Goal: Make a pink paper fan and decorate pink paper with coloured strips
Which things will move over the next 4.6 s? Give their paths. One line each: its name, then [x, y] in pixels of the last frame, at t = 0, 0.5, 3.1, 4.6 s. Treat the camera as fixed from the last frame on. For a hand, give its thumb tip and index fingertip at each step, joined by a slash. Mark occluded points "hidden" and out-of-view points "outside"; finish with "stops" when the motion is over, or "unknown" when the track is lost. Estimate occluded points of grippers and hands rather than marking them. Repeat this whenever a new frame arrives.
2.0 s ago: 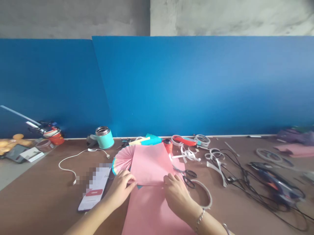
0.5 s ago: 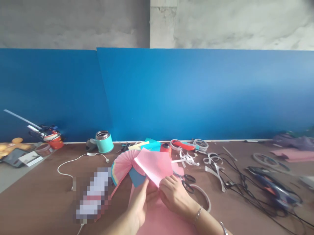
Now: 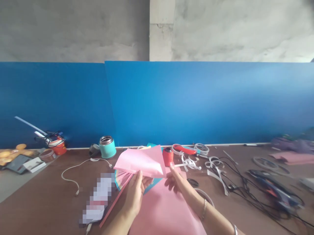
small pink paper sheet: [141, 163] [148, 157] hidden [145, 155]
black-handled scissors: [192, 182] [192, 182] [154, 192] [153, 196]
right hand: [170, 167]/[164, 179] [153, 181]/[156, 192] [151, 200]/[150, 198] [151, 205]/[149, 204]

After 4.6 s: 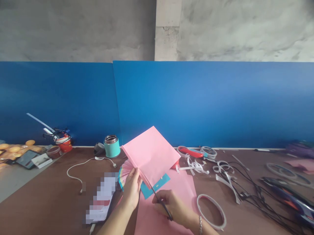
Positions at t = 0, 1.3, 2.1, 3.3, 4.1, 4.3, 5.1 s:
small pink paper sheet: [151, 155] [156, 157] [158, 158] [158, 160] [158, 161] [157, 163] [159, 163]
black-handled scissors: [159, 199] [159, 199] [159, 199] [161, 200] [163, 205] stops
left hand: [141, 167]/[142, 168] [144, 169]/[145, 169] [146, 170]/[149, 168] [148, 170]/[150, 170] [145, 170]/[144, 172] [146, 169]/[144, 173] [147, 171]/[146, 173]

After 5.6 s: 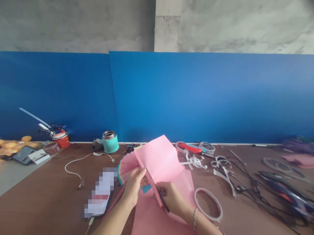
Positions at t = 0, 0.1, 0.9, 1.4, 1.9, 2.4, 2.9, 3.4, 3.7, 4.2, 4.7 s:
small pink paper sheet: [159, 161] [159, 162] [162, 164] [162, 164] [164, 166] [165, 167] [166, 167] [167, 168] [169, 172] [172, 174] [172, 167]
narrow pink paper strip: hidden hidden hidden hidden hidden hidden hidden hidden [158, 207] [157, 206] [155, 196]
black-handled scissors: [161, 196] [161, 196] [161, 196] [161, 197] [163, 197] [161, 196] [160, 194] [160, 193] [160, 193] [161, 188] [171, 178]
left hand: [149, 168]/[149, 170] [149, 169]/[149, 171] [149, 168]/[147, 171] [147, 166]/[147, 169] [149, 168]/[150, 168] [149, 168]/[149, 170] [147, 167]/[148, 168] [149, 169]/[150, 168] [152, 172]/[153, 172] [153, 174]/[154, 175] [141, 164]/[142, 167]
right hand: [158, 197]/[159, 201] [157, 197]/[158, 199] [156, 196]/[156, 199] [155, 198]/[156, 199] [156, 196]/[157, 199] [153, 199]/[157, 199] [157, 198]/[157, 199] [160, 200]/[156, 199] [160, 200]/[157, 199] [158, 194]/[159, 196] [167, 183]/[167, 169]

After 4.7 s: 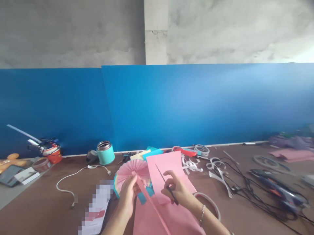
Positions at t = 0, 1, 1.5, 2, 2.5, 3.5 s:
narrow pink paper strip: [153, 206] [157, 189] [154, 187] stops
black-handled scissors: [167, 185] [173, 184] [170, 178] stops
left hand: [138, 174]/[139, 177] [138, 175]/[135, 178] [145, 177]/[145, 188] [146, 179]/[148, 183] [148, 180]/[148, 187] [154, 185]/[156, 187]
right hand: [165, 192]/[164, 176] [173, 181]/[173, 180] [162, 190]/[164, 199] [165, 186]/[160, 186] [165, 187]/[160, 187] [164, 189]/[162, 192]

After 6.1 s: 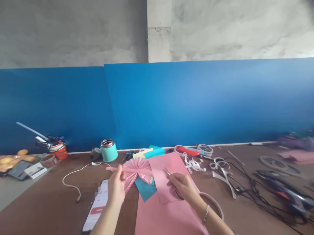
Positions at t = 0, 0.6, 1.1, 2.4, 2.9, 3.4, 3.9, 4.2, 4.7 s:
narrow pink paper strip: [172, 179] [164, 172] [152, 173] [152, 174] [151, 184] stops
left hand: [123, 165]/[125, 167] [143, 177]/[144, 173] [139, 179]/[144, 176] [139, 178]/[142, 175] [132, 178]/[137, 174] [135, 177]/[137, 177] [137, 178]/[142, 175] stops
right hand: [168, 175]/[167, 184] [168, 182]/[167, 185] [155, 184]/[154, 183] [154, 177]/[155, 182] [156, 186]/[154, 192] [158, 192]/[153, 191] [159, 191]/[154, 188] [158, 190]/[154, 190] [148, 183]/[151, 188]

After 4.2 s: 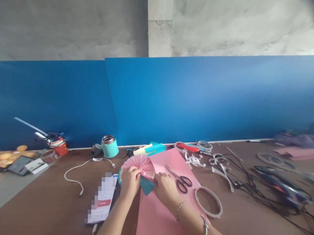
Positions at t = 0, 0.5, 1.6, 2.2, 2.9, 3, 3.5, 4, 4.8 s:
narrow pink paper strip: [153, 181] [151, 181] [150, 171] [164, 184] [166, 185] [165, 185] hidden hidden hidden
white tape roll: [209, 202] [209, 202] [209, 202] [208, 201] [173, 167] [163, 165] [155, 173] [159, 173] [161, 175]
left hand: [137, 174]/[143, 172] [139, 174]/[143, 171] [138, 169]/[140, 169] [141, 174]/[144, 173] [142, 176]/[148, 174] [141, 177]/[147, 172] [150, 176]/[157, 169] [151, 180]/[158, 169] [151, 177]/[154, 177]
right hand: [160, 185]/[155, 185] [149, 178]/[152, 183] [155, 172]/[154, 175] [193, 196]/[192, 188] [175, 158]/[174, 159] [170, 161]/[167, 157] [159, 178]/[159, 169] [159, 175]/[160, 183] [157, 179]/[157, 187]

